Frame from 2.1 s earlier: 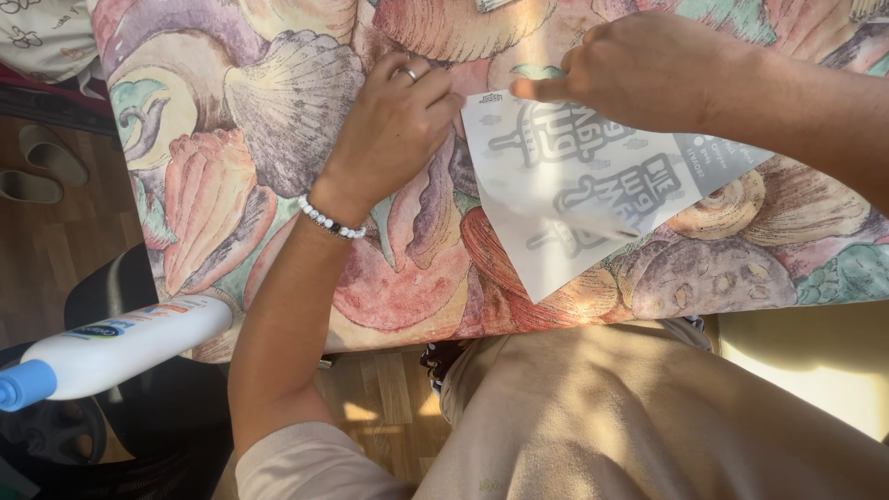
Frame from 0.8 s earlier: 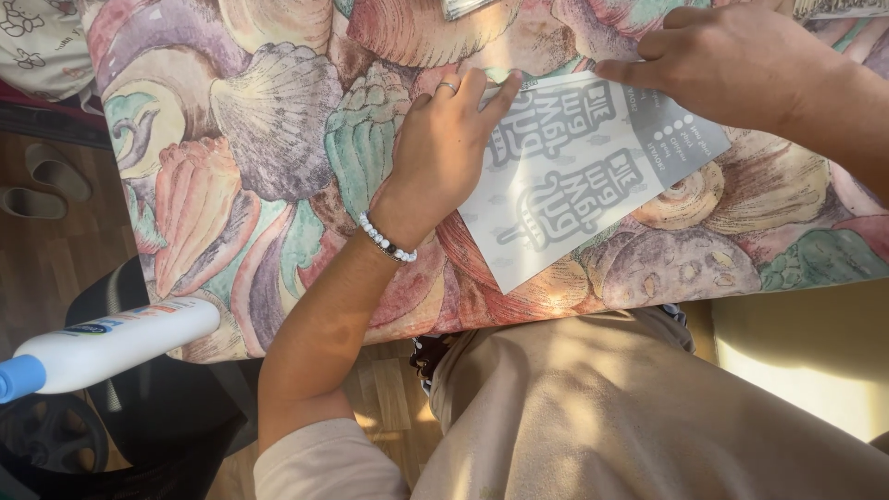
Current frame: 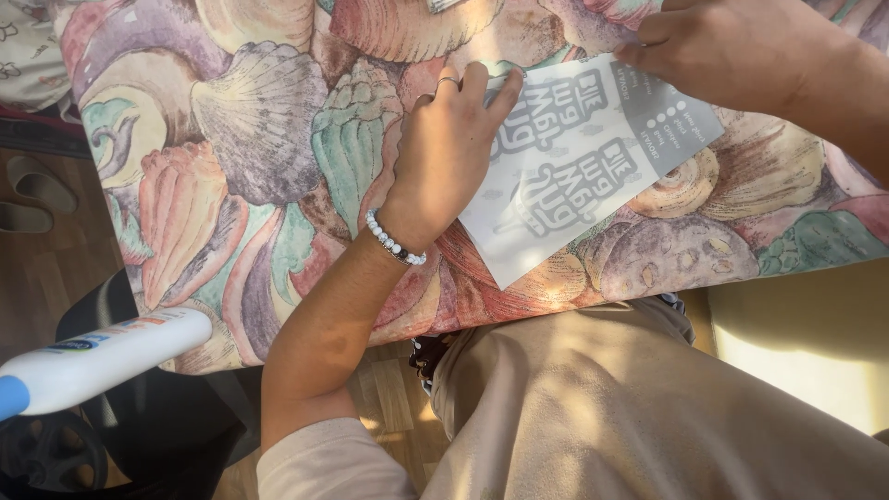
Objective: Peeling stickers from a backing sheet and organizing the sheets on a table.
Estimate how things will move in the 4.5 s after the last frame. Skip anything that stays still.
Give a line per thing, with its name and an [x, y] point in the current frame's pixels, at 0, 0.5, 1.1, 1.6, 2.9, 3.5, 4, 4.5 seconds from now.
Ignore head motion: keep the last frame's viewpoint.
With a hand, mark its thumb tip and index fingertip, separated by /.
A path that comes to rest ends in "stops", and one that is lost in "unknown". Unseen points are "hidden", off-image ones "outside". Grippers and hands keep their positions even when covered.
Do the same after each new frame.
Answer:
printed shawarma wrapper sheet: [572, 150] [572, 145] [565, 148] [559, 142] [569, 132] [548, 50] [567, 99] [539, 103]
left hand: [469, 119]/[510, 72] [484, 118]/[505, 72] [443, 119]/[464, 89] [461, 114]/[481, 77] [552, 91]/[542, 67] [458, 88]/[456, 109] [435, 91]/[429, 63] [428, 95]/[431, 87]
right hand: [655, 47]/[642, 60] [715, 13]/[667, 17] [693, 48]/[664, 43] [593, 69]/[583, 81] outside [588, 37]/[597, 8] unknown

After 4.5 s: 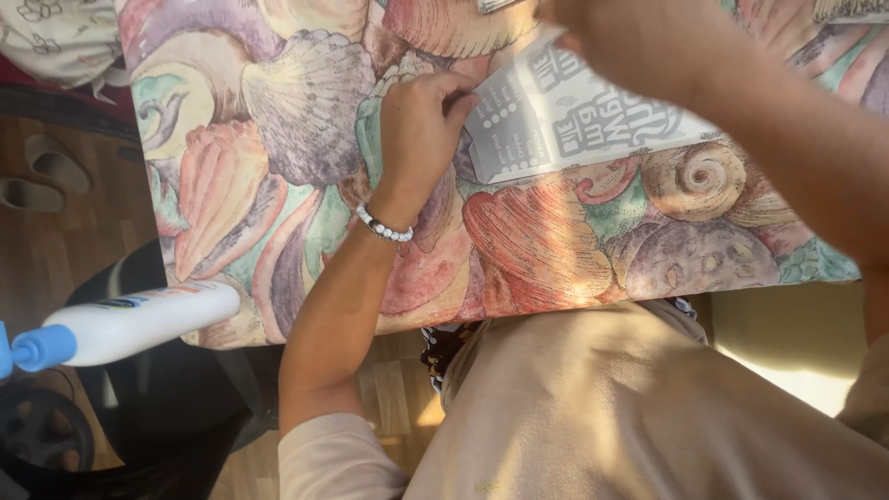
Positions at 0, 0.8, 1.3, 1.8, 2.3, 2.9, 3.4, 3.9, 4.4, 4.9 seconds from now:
printed shawarma wrapper sheet: [583, 111] [638, 105] [632, 109] [631, 111] [631, 111] [620, 112] [619, 114] [621, 115] [621, 114] [626, 102]
left hand: [478, 96]/[482, 89] [508, 178]/[510, 174] [501, 181]/[506, 174] [480, 171]/[476, 150] [488, 169]/[496, 159] [489, 181]/[506, 170] [480, 188]/[495, 196] [491, 182]/[499, 191] [482, 181]/[505, 174] [486, 179]/[508, 169]
right hand: [563, 33]/[562, 33] [574, 204]/[557, 191] [546, 183]/[541, 179] [549, 173]/[544, 180] [547, 177]/[546, 182] [600, 159]/[587, 164] [632, 152]/[624, 152] [680, 142]/[656, 141] [651, 137]/[647, 136] [547, 120]/[557, 129]

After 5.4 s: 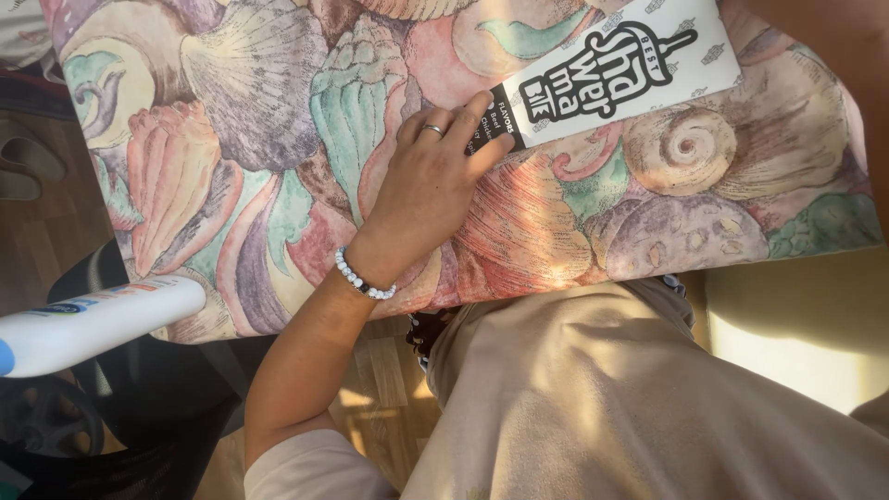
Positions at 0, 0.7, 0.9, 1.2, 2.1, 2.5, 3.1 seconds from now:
printed shawarma wrapper sheet: [604, 78] [601, 81] [598, 80] [587, 81] [598, 78] [608, 75] [780, 116]
left hand: [456, 162]/[505, 143] [504, 145]/[521, 146] [492, 145]/[521, 142] [492, 148]/[531, 101] [487, 154]/[511, 114] [482, 143]/[497, 110] [571, 55]/[564, 29]

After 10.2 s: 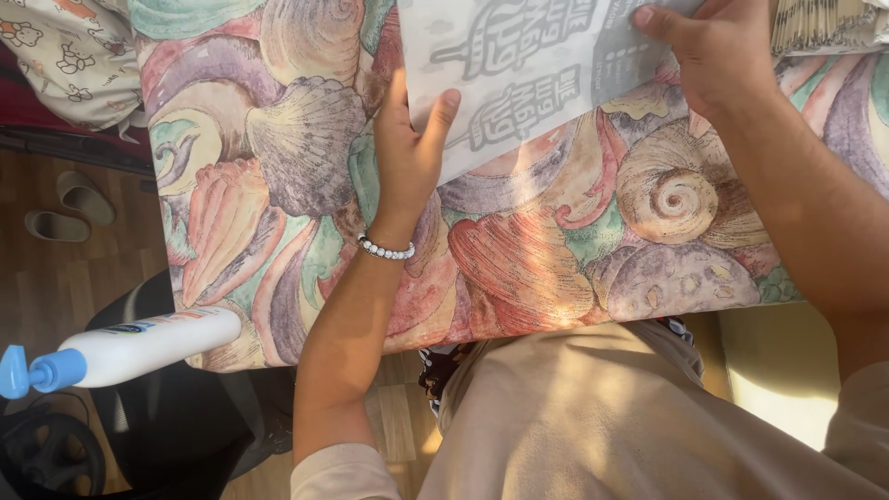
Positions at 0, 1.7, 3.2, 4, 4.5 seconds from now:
printed shawarma wrapper sheet: [528, 62] [518, 55] [549, 124] [555, 191] [550, 194]
left hand: [456, 92]/[436, 69] [442, 101]/[438, 82] [461, 180]/[470, 176] [454, 132]/[463, 129] [442, 136]/[453, 136]

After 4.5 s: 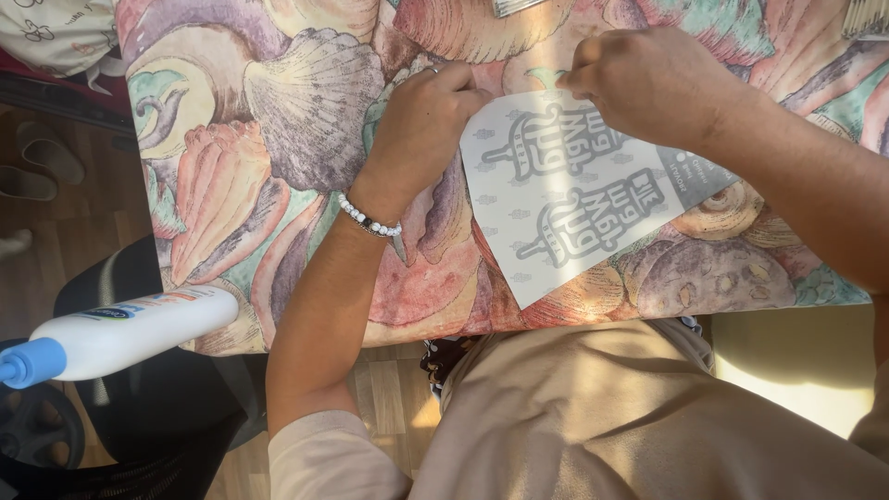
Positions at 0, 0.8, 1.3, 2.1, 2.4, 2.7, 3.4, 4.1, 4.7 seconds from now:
left hand: [474, 107]/[485, 108] [474, 117]/[485, 105] [484, 116]/[484, 117] [440, 115]/[433, 123] [488, 146]/[519, 99] [490, 154]/[517, 106] [492, 138]/[550, 100] [499, 132]/[559, 95] [501, 133]/[562, 96]
right hand: [620, 75]/[569, 87] [591, 105]/[545, 95] [591, 109]/[532, 102] [577, 99]/[504, 101] [585, 105]/[541, 107] [703, 72]/[633, 82] [687, 95]/[614, 93] [689, 96]/[615, 86] [722, 84]/[712, 100]

